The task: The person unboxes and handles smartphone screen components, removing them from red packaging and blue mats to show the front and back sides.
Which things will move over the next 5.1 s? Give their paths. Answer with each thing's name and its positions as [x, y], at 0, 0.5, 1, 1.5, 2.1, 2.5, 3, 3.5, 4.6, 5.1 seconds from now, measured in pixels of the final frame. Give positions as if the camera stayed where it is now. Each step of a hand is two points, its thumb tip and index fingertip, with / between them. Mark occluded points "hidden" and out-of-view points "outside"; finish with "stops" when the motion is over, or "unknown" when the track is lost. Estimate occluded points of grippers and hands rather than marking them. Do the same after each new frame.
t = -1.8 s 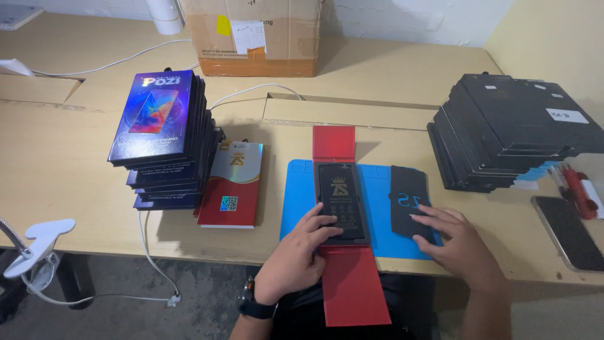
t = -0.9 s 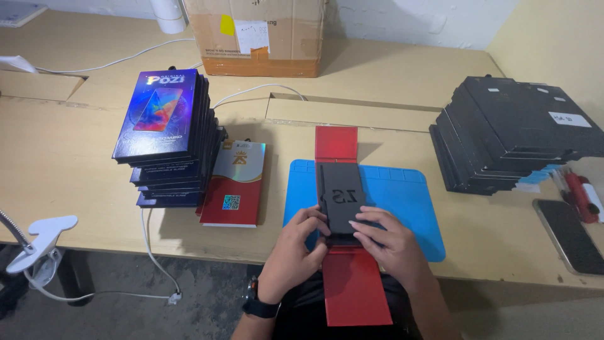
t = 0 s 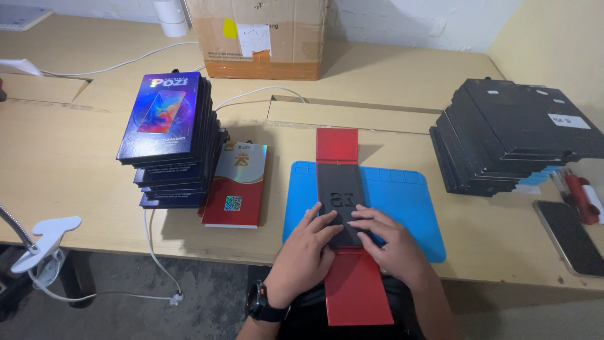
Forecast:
black ZS foam cover: [341, 203] [342, 202] [337, 177] hidden hidden hidden hidden hidden hidden hidden
red inner box with flaps: [343, 213] [344, 212] [342, 201] [343, 201] [344, 200] [345, 191] [352, 174] [361, 159] [392, 137] [391, 138]
red and silver sleeve with QR code: [236, 184] [236, 184] [236, 184] [236, 184] [236, 184] [236, 184] [236, 184] [254, 191] [318, 194] [316, 194]
left hand: [325, 246]/[343, 229] [335, 284]/[343, 233] [331, 236]/[321, 197] [341, 246]/[331, 212] [340, 246]/[331, 210] [335, 246]/[330, 210] [313, 228]/[305, 201] [258, 238]/[251, 216] [308, 232]/[280, 180] [305, 231]/[277, 182]
right hand: [359, 235]/[348, 223] [361, 232]/[349, 224] [360, 168]/[353, 136] [360, 167]/[348, 159] [353, 181]/[350, 159] [364, 176]/[353, 167] [370, 168]/[361, 158] [379, 154]/[374, 146] [413, 138]/[407, 124] [405, 138]/[405, 127]

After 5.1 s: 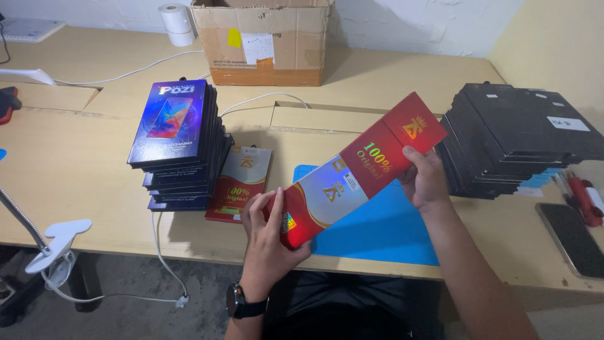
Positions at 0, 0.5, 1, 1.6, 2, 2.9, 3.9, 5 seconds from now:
red inner box with flaps: [393, 145] [383, 145] [381, 145] [364, 158] [364, 152] [370, 162] hidden hidden
red and silver sleeve with QR code: [318, 202] [317, 201] [314, 198] [315, 199] [315, 197] [316, 202] [314, 202] [354, 232]
left hand: [307, 238]/[280, 190] [310, 236]/[281, 192] [307, 234]/[279, 193] [311, 232]/[284, 196] [311, 232]/[282, 195] [311, 239]/[290, 203] [309, 235]/[292, 204] [339, 252]/[327, 203]
right hand: [406, 146]/[406, 135] [396, 151]/[392, 137] [393, 153]/[386, 140] [361, 181]/[354, 164] [359, 177]/[397, 134] [381, 172]/[383, 144] [348, 203]/[345, 165] [376, 181]/[358, 177]

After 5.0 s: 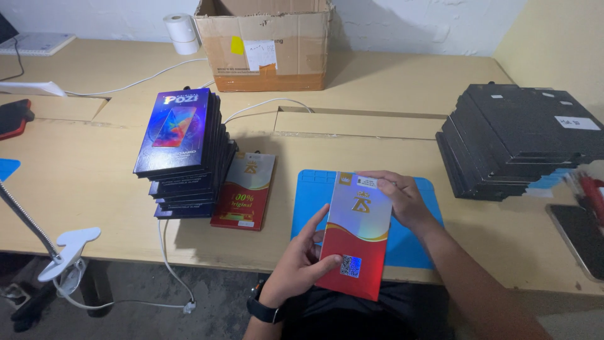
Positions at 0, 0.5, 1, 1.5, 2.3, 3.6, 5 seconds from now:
red and silver sleeve with QR code: [356, 234] [330, 209] [346, 211] [453, 212] [527, 209] [506, 197] [514, 206]
left hand: [340, 254]/[328, 205] [324, 238]/[296, 198] [336, 250]/[313, 204] [358, 258]/[353, 229] [361, 251]/[358, 229] stops
right hand: [377, 182]/[359, 178] [355, 238]/[367, 187] [328, 282]/[373, 211] [430, 279]/[459, 220] [493, 265]/[521, 225] [476, 244]/[510, 211] [517, 186]/[514, 176]

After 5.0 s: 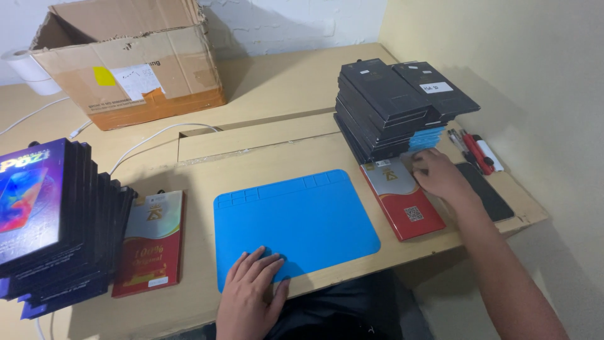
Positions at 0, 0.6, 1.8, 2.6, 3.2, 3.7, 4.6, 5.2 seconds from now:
red and silver 100% Original sleeve: [151, 243] [151, 243] [182, 232] [195, 258] [292, 249] [298, 241] [294, 243] [294, 243]
left hand: [290, 281]/[286, 260] [290, 282]/[286, 261] [214, 262]/[198, 260] [220, 293]/[180, 272] [283, 300]/[274, 264] [255, 273]/[238, 241] [245, 271]/[236, 255] [242, 268]/[238, 255]
right hand: [417, 169]/[414, 160] [448, 114]/[447, 116] [336, 253]/[339, 260] [311, 268]/[297, 243] [348, 227]/[337, 212] [350, 238]/[346, 219] [344, 239]/[341, 226] [344, 241]/[340, 230]

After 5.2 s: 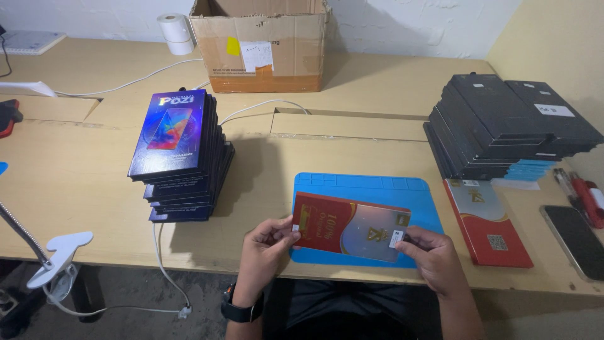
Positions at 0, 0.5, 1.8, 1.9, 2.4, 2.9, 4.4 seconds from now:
red and silver 100% Original sleeve: [350, 228] [352, 231] [355, 230] [355, 231] [349, 235] [338, 238] [352, 244]
left hand: [295, 235]/[295, 223] [297, 238]/[296, 228] [300, 235]/[301, 228] [300, 234]/[302, 228] [298, 235]/[289, 215] [287, 230]/[284, 202] [335, 282]/[314, 211]
right hand: [398, 243]/[395, 233] [397, 247]/[396, 233] [397, 246]/[394, 231] [396, 245]/[393, 230] [405, 238]/[396, 240] [393, 246]/[384, 247] [407, 243]/[389, 234]

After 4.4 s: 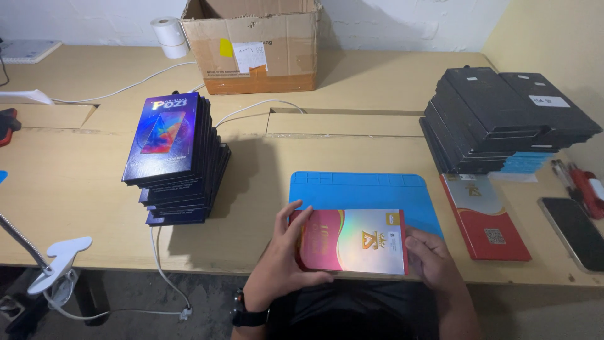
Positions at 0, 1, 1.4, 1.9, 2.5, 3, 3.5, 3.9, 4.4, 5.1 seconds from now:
red and silver 100% Original sleeve: [351, 241] [327, 246] [309, 243] [325, 233] [328, 231] [265, 223] [254, 215] [244, 205] stops
red inner box with flaps: [404, 242] [390, 244] [397, 236] [410, 219] [419, 215] [428, 210] [415, 217] [405, 220] [403, 224] [369, 230]
left hand: [334, 279]/[312, 209] [297, 278]/[291, 219] [283, 276]/[274, 217] [309, 269]/[283, 210] [308, 267]/[284, 210] [288, 254]/[227, 223] [279, 260]/[248, 229] [271, 243]/[235, 227] [278, 246]/[247, 223] [349, 245]/[344, 211]
right hand: [407, 239]/[389, 230] [409, 241]/[396, 249] [443, 231]/[429, 232] [426, 223]/[430, 205] [417, 230]/[429, 203] [444, 222]/[452, 201] [431, 224]/[445, 198] [422, 229]/[432, 203] [417, 232]/[423, 203] [408, 237]/[402, 211]

